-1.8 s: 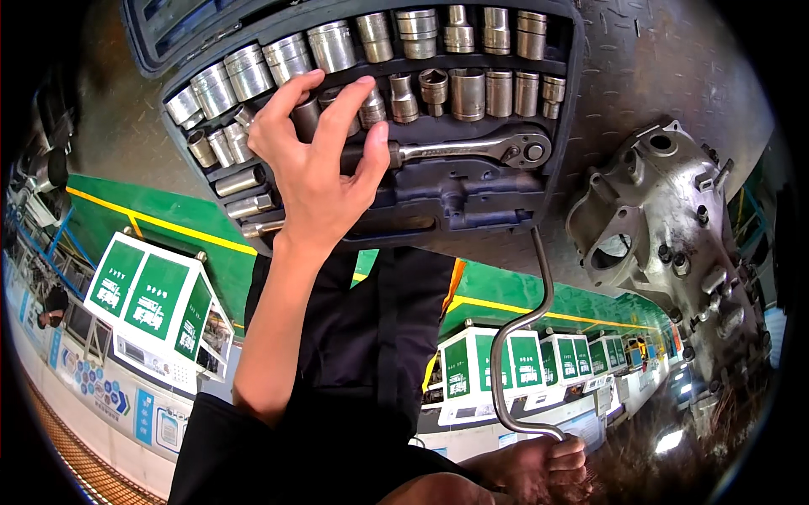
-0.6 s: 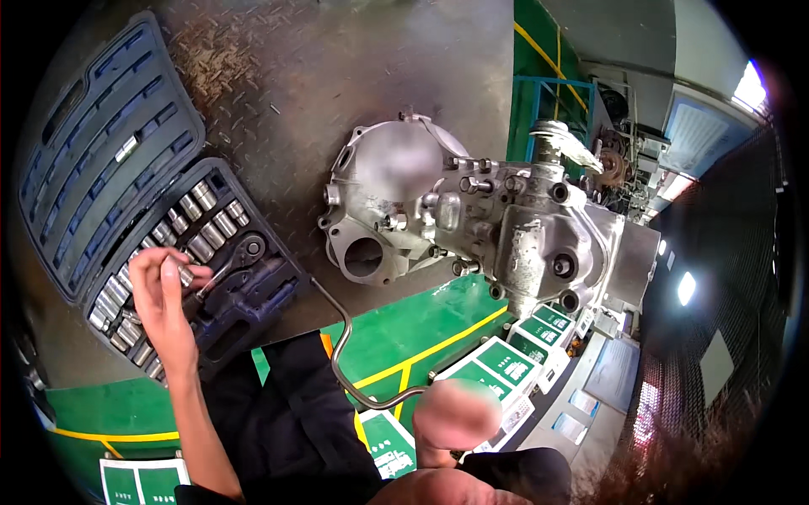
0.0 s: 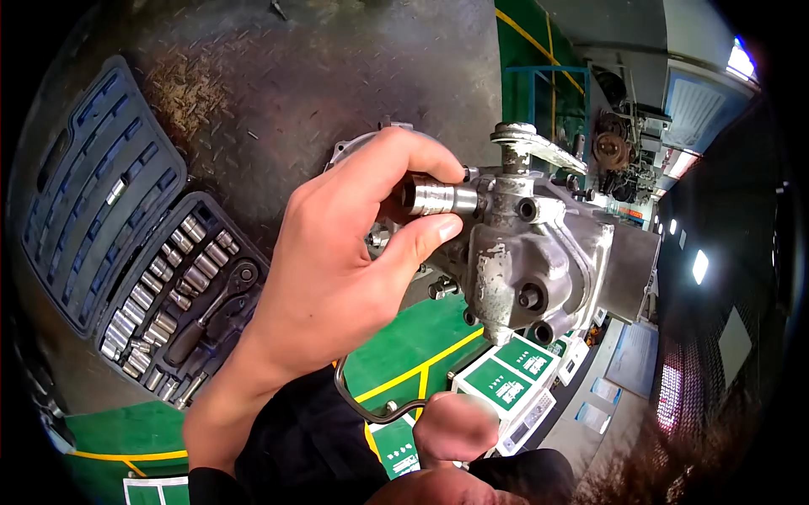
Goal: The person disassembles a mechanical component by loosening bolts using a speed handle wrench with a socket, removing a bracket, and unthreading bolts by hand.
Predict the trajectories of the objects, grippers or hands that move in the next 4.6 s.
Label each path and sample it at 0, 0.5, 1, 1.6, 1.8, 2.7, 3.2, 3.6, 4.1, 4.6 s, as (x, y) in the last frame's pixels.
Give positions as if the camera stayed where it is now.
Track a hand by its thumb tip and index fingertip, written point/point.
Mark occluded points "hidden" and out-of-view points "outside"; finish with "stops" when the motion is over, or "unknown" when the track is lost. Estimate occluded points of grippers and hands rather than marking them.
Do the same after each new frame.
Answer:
steel speed handle wrench: (344, 389) (370, 412) (350, 391) (366, 359) (371, 355) (380, 351) (387, 355) (390, 363) (358, 386) (311, 407)
chrome socket with knurled band: (442, 198) (376, 198) (194, 311) (186, 285) (193, 289) (179, 300) stops
stepped chrome socket: (143, 346) (143, 346) (143, 346) (143, 346) (143, 346) (143, 346) (143, 346) (143, 346) (177, 303) (260, 222)
left hand: (445, 228)/(447, 175) (395, 221)/(379, 184) (211, 315)/(189, 314) (202, 301)/(193, 302) (206, 304)/(201, 306) (157, 376)/(145, 369) (169, 370)/(153, 357) (162, 363)/(140, 357) (161, 346)/(144, 339) (246, 247)/(254, 224)
right hand: (484, 415)/(465, 431) (502, 405)/(472, 420) (500, 442)/(464, 437) (517, 413)/(476, 415) (538, 401)/(486, 413) (533, 399)/(488, 409) (545, 389)/(496, 389) (546, 388)/(499, 384) (540, 407)/(494, 404) (451, 414)/(419, 401)

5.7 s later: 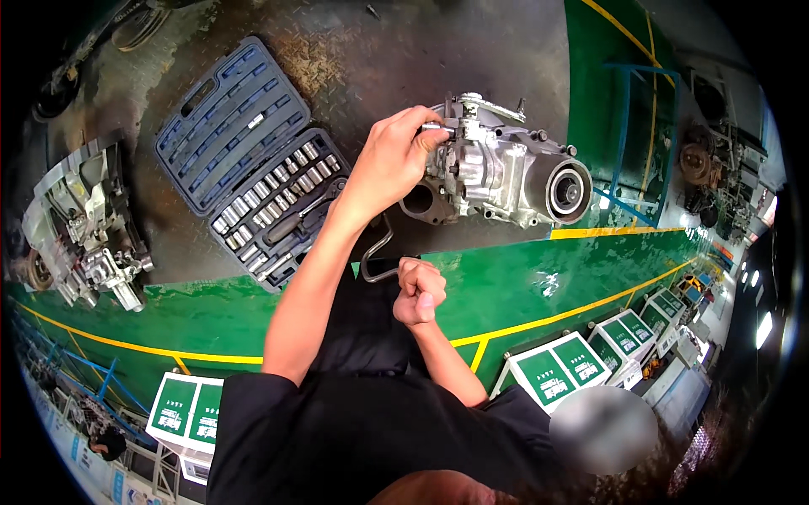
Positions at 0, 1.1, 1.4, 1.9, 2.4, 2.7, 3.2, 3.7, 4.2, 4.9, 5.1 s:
steel speed handle wrench: (365, 263) (419, 321) (526, 347) (529, 345) (515, 359) (513, 378) (510, 387) (504, 381) (489, 392) (449, 324) (459, 334)
stepped chrome socket: (436, 129) (294, 309) (343, 331) (390, 419) (359, 418) (365, 419) (370, 448) (385, 392) (366, 318) (355, 321) hidden
left hand: (445, 133)/(438, 121) (282, 316)/(300, 289) (316, 331)/(342, 308) (369, 428)/(384, 387) (375, 425)/(374, 392) (385, 424)/(385, 395) (394, 461)/(383, 411) (398, 393)/(405, 373) (366, 317)/(371, 304) (364, 310)/(363, 308) (382, 319)/(382, 316)
right hand: (426, 291)/(415, 290) (596, 327)/(563, 350) (637, 356)/(604, 361) (638, 347)/(606, 355) (652, 357)/(621, 370) (660, 392)/(630, 399) (647, 400)/(616, 410) (639, 390)/(609, 404) (608, 348)/(585, 369) (530, 299)/(520, 291) (550, 311)/(535, 287)

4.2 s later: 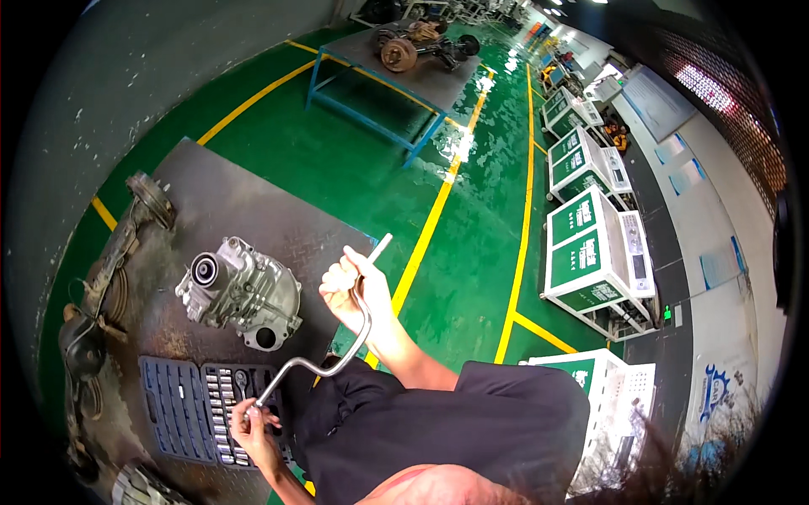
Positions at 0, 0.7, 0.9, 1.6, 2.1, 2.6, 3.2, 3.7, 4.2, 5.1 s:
steel speed handle wrench: (316, 370) (315, 368) (305, 366) (301, 329) (273, 391) (349, 349) (389, 354) (402, 361) (425, 373) (442, 366)
stepped chrome socket: (253, 409) (276, 421) hidden hidden hidden (249, 427) (260, 427) (269, 421) (290, 409) (276, 399)
left hand: (250, 408)/(251, 401) (272, 411)/(277, 412) (275, 405)/(284, 405) (303, 366)/(305, 358) (221, 407)/(248, 394) (193, 403)/(213, 397) (202, 399)/(232, 399) (208, 390)/(241, 392) (223, 386)/(286, 376) (227, 399)/(263, 369)
right hand: (351, 247)/(361, 276) (333, 298)/(319, 305) (323, 290)/(304, 296) (331, 281)/(331, 307) (300, 319)/(302, 363) (311, 301)/(310, 354) (358, 311)/(345, 360) (380, 327)/(357, 371) (408, 346)/(378, 377) (414, 329)/(384, 361)

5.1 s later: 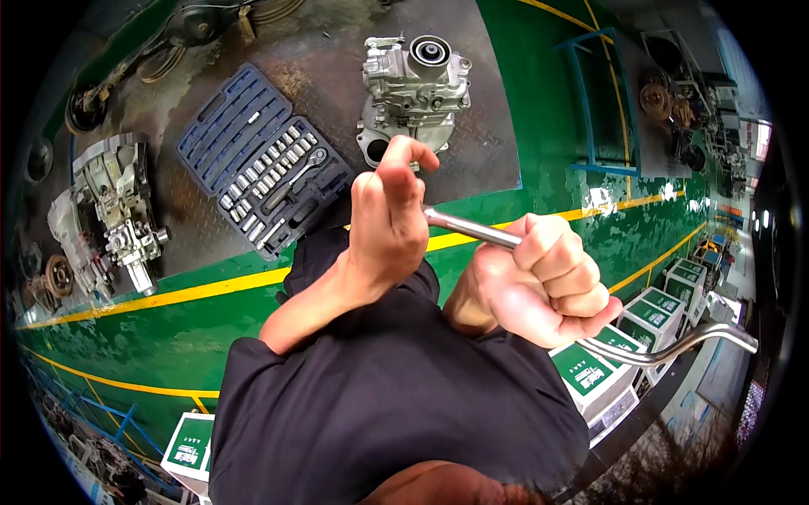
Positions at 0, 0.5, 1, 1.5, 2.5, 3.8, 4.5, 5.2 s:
steel speed handle wrench: (604, 350) (624, 301) (611, 320) (623, 281) (650, 287) (637, 299) (326, 227) (263, 144)
stepped chrome socket: (426, 215) (406, 221) (416, 198) (423, 225) (459, 220) (431, 209) (364, 110) (332, 67)
left hand: (400, 161)/(427, 175) (411, 132)/(464, 179) (400, 131)/(412, 148) (458, 249)/(442, 249) (466, 241)/(438, 246) (395, 113)/(444, 91) (244, 136)/(273, 119) (196, 145)/(217, 147)
right hand: (623, 304)/(560, 295) (639, 258)/(582, 265) (628, 271)/(567, 268) (630, 238)/(578, 253) (661, 244)/(609, 261) (639, 242)/(583, 257) (335, 200)/(359, 199) (278, 122)/(277, 119)

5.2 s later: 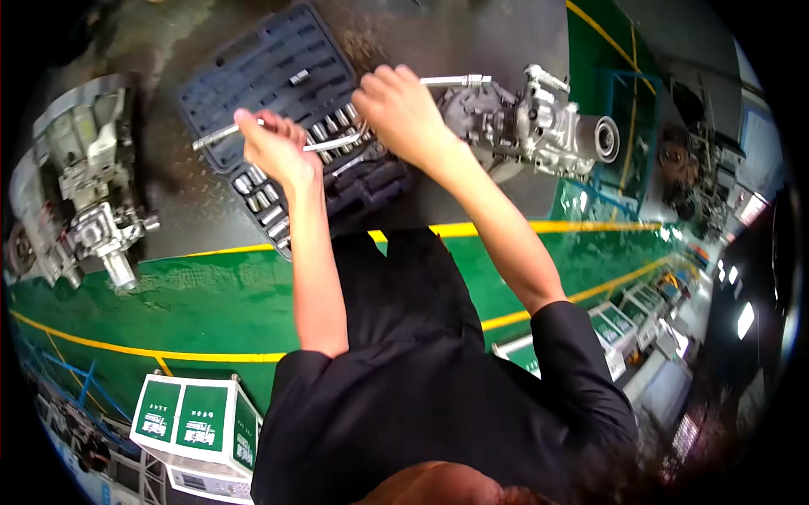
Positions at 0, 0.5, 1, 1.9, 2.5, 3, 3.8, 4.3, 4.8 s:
steel speed handle wrench: (344, 141) (369, 133) (371, 127) (342, 136) (347, 125) (334, 143) (342, 194) (379, 156) (370, 143)
stepped chrome socket: (478, 80) (504, 96) (510, 93) (505, 96) (510, 90) (471, 130) (401, 159) (488, 92) (491, 103)
left hand: (235, 116)/(269, 126) (266, 101)/(305, 112) (275, 74)/(309, 93) (255, 64)/(280, 77) (275, 46)/(289, 62) (336, 151)/(322, 144) (380, 208)/(372, 176) (360, 176)/(345, 173) (347, 158)/(327, 154)
right hand: (369, 115)/(369, 110) (398, 115)/(401, 113) (396, 108)/(403, 104) (331, 149)/(367, 142) (333, 138)/(374, 138) (339, 152)/(347, 148) (401, 140)/(368, 157) (451, 68)/(444, 106) (452, 68)/(445, 105)

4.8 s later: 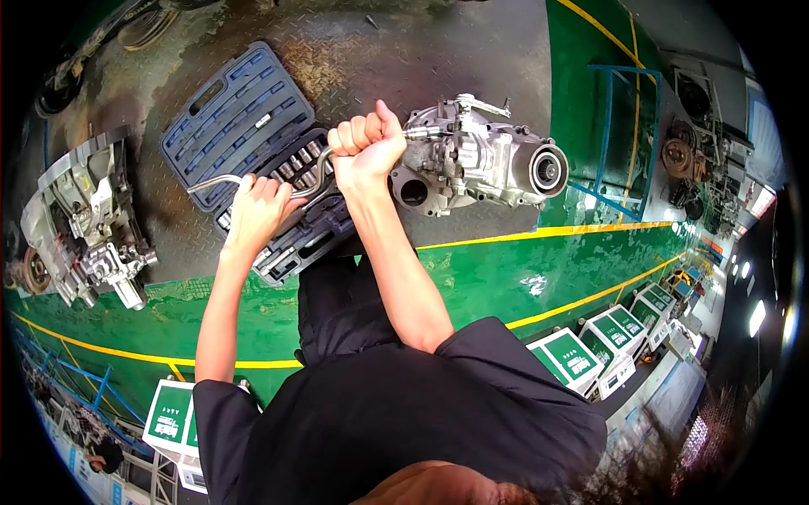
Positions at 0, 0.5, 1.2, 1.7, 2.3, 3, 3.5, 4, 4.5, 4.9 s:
steel speed handle wrench: (313, 189) (319, 172) (319, 165) (313, 187) (311, 179) (318, 174) (320, 189) (322, 186) (297, 210) (285, 242)
stepped chrome socket: (436, 131) (445, 125) (447, 125) (436, 130) (444, 123) (450, 119) (434, 129) (442, 131) (410, 169) (404, 195)
left hand: (301, 199)/(282, 199) (298, 185)/(282, 183) (297, 177)/(289, 173) (313, 196)/(289, 197) (313, 189)/(294, 187) (318, 189)/(295, 191) (312, 213)/(304, 217) (298, 197)/(301, 184) (259, 182)/(211, 172) (229, 233)/(190, 237)
right hand: (385, 103)/(381, 144) (397, 94)/(390, 134) (403, 86)/(395, 127) (354, 110)/(329, 153) (330, 107)/(345, 145) (336, 102)/(355, 139) (327, 127)/(333, 158) (366, 131)/(345, 147) (345, 157)/(329, 172) (326, 192)/(315, 201)

